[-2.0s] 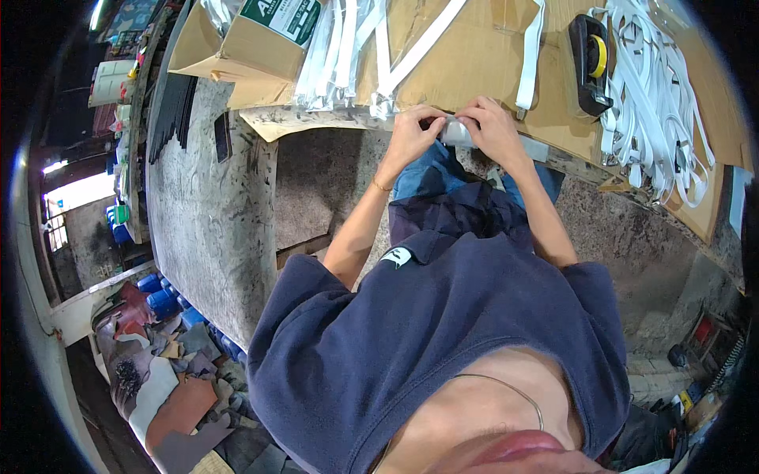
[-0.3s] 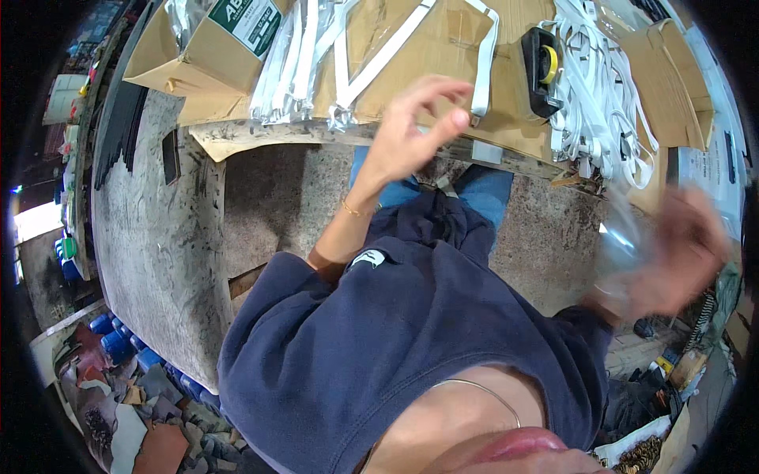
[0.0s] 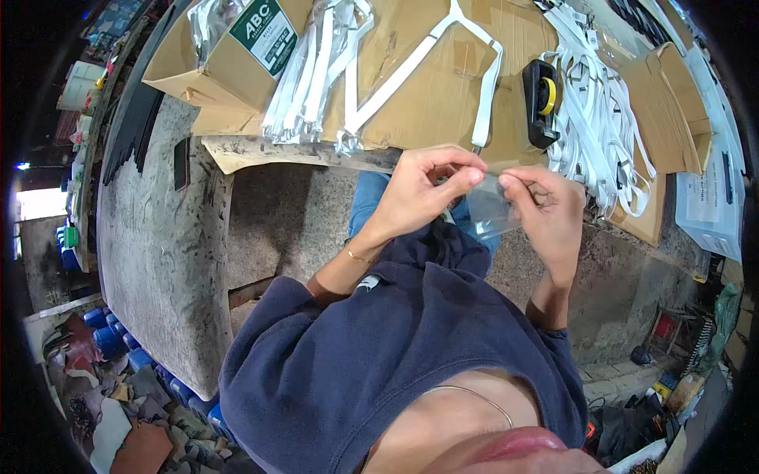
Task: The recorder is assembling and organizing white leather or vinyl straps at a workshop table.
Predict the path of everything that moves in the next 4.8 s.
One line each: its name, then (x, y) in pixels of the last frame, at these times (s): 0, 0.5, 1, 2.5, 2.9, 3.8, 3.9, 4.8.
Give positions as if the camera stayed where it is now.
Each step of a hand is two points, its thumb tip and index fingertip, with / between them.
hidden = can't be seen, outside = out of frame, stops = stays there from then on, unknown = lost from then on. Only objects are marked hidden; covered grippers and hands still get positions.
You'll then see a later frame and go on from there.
white Y-shaped suspender strap: (425, 47) (425, 47) (425, 47) (472, 11) (478, 7) (477, 12) (478, 14) (472, 16)
clear plastic sleeve: (489, 204) (425, 196) (419, 192) (446, 193) (453, 184) (456, 177) (453, 176) (448, 158)
left hand: (481, 173)/(485, 170) (399, 113)/(396, 119) (435, 157)/(434, 138) (454, 167)/(450, 169) (461, 164)/(456, 164) (462, 147)/(463, 154) (463, 145)/(464, 151) (456, 113)/(442, 115)
right hand: (504, 181)/(505, 175) (447, 238)/(443, 233) (436, 181)/(435, 172) (472, 137)/(476, 139) (466, 133)/(468, 136) (462, 123)/(459, 128) (462, 119)/(458, 124) (462, 104)/(458, 107)

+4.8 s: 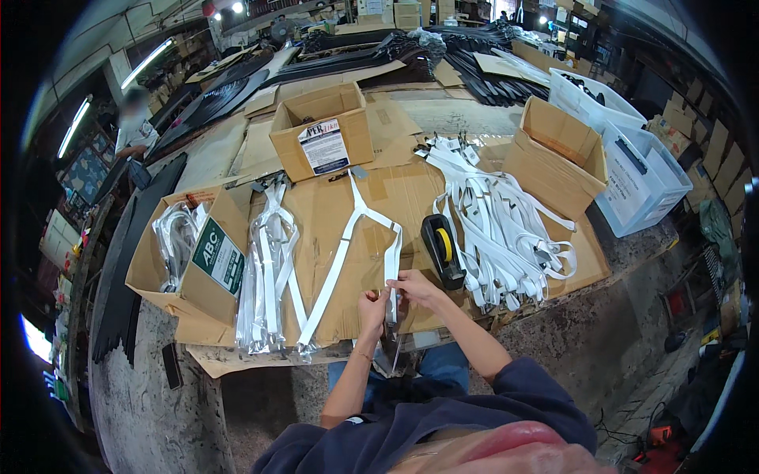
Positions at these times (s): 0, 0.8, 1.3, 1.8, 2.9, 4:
clear plastic sleeve: (393, 329) (394, 326) (408, 319) (414, 303) (413, 292) (414, 281)
left hand: (385, 290)/(376, 296) (394, 287)/(396, 288) (401, 271)/(403, 274) (404, 258)/(405, 261) (388, 231)/(395, 237) (385, 224)/(389, 230)
right hand: (386, 281)/(384, 285) (387, 267)/(386, 272) (390, 245)/(390, 249) (393, 234)/(392, 238) (377, 221)/(370, 233) (378, 209)/(379, 219)

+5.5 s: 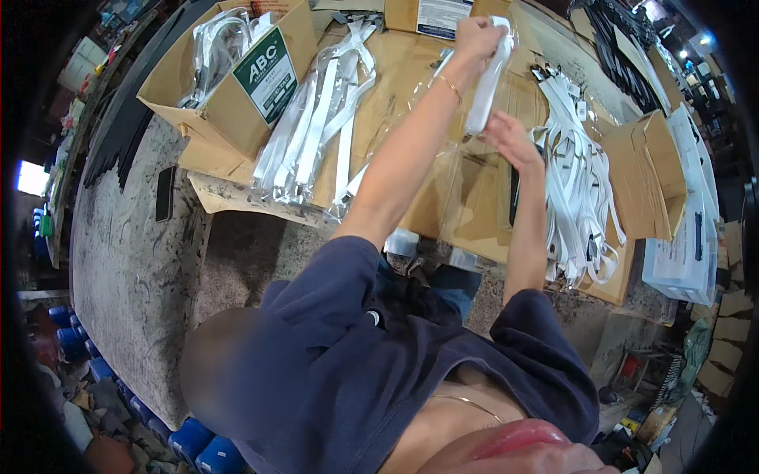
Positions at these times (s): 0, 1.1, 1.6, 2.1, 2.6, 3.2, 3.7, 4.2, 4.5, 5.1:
white Y-shaped suspender strap: (492, 65) (507, 90) (518, 84) (515, 78) (534, 88) (526, 85) (505, 85) (495, 87) (497, 86) (489, 85)
clear plastic sleeve: (468, 136) (481, 149) (482, 153) (496, 143) (497, 153) (507, 126) (497, 139) (494, 153) (489, 136) (488, 149)
left hand: (507, 32)/(504, 33) (522, 61)/(522, 63) (524, 82)/(522, 86) (518, 106)/(516, 109) (542, 102)/(542, 105) (538, 52)/(539, 53) outside outside outside outside
right hand: (501, 110)/(483, 112) (540, 121)/(525, 125) (526, 53)/(509, 51) (523, 55)/(504, 52) (539, 57)/(521, 53) (548, 86)/(508, 82) (474, 203)/(472, 197) (488, 220)/(489, 213) (486, 176)/(481, 168) (491, 195)/(481, 171)

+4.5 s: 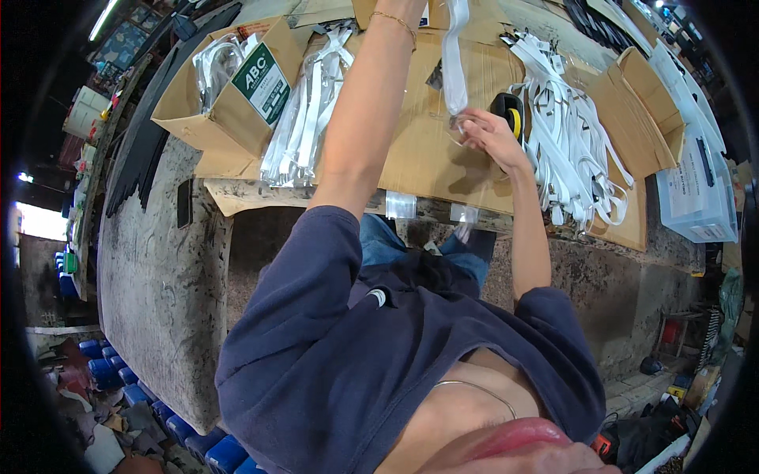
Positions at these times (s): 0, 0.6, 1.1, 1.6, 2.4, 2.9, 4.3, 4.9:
white Y-shaped suspender strap: (453, 47) (449, 50) (448, 48) (466, 29) (464, 44) (475, 23) (484, 12) (501, 13)
clear plastic sleeve: (455, 89) (458, 101) (458, 98) (469, 82) (460, 120) (459, 91) (487, 77) (497, 78)
left hand: outside outside outside (490, 37)/(488, 37) (469, 69)/(470, 70) (481, 27)/(471, 22) (483, 1)/(461, 0) outside
right hand: (465, 128)/(460, 124) (472, 143)/(461, 127) (461, 148)/(448, 135) (463, 9)/(461, 36) (463, 17)/(462, 13) (472, 5)/outside outside (510, 6)/outside

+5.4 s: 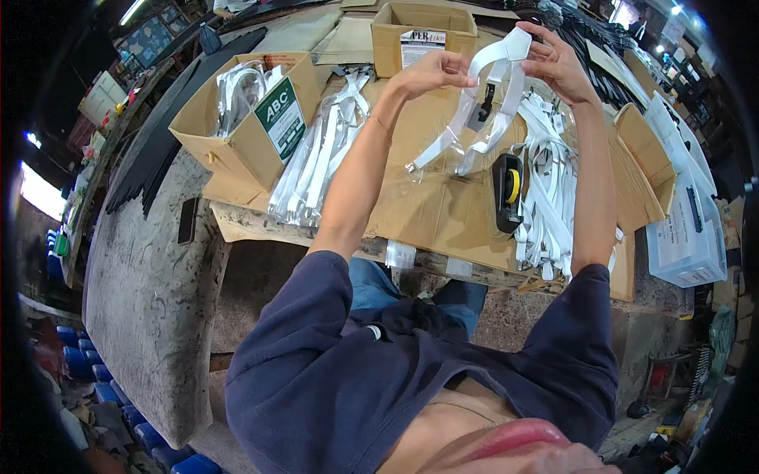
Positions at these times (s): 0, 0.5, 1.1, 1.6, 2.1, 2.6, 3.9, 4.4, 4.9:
white Y-shaped suspender strap: (500, 69) (497, 57) (500, 52) (474, 53) (450, 55) (456, 1) (466, 37) (468, 61) (477, 63)
clear plastic sleeve: (496, 133) (503, 133) (500, 141) (453, 119) (454, 133) (452, 112) (474, 139) (475, 149) (472, 148)
left hand: (473, 87)/(480, 73) (479, 51)/(470, 54) (497, 31)/(477, 31) unknown
right hand: (523, 67)/(516, 27) (522, 46)/(511, 11) (511, 48)/outside (452, 155)/(446, 147) (455, 182)/(449, 160) (462, 58)/(459, 41) (494, 28)/(486, 16) (491, 56)/(494, 33) (482, 121)/(474, 92)

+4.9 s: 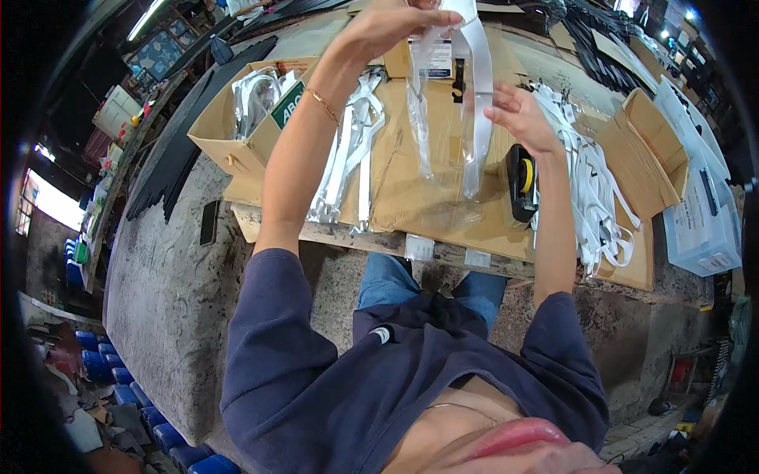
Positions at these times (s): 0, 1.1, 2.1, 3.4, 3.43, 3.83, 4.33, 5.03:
white Y-shaped suspender strap: (474, 53) (492, 60) (503, 74) (500, 95) (498, 94) (496, 92) (491, 97) (495, 103)
clear plastic sleeve: (478, 136) (489, 145) (515, 155) (510, 157) (508, 157) (506, 154) (508, 157) (514, 166)
left hand: (459, 17)/(454, 19) (485, 39)/(466, 37) (487, 59)/(485, 59) (500, 76)/(492, 81) (500, 74)/(491, 81) (501, 76)/(496, 79) (493, 79)/(489, 74) (503, 86)/(497, 87)
right hand: (486, 109)/(477, 83) (507, 52)/(493, 46) (525, 61)/(520, 53) (519, 76)/(518, 68) (519, 75)/(518, 67) (519, 72)/(516, 60) (512, 87)/(510, 80) (505, 98)/(503, 59)

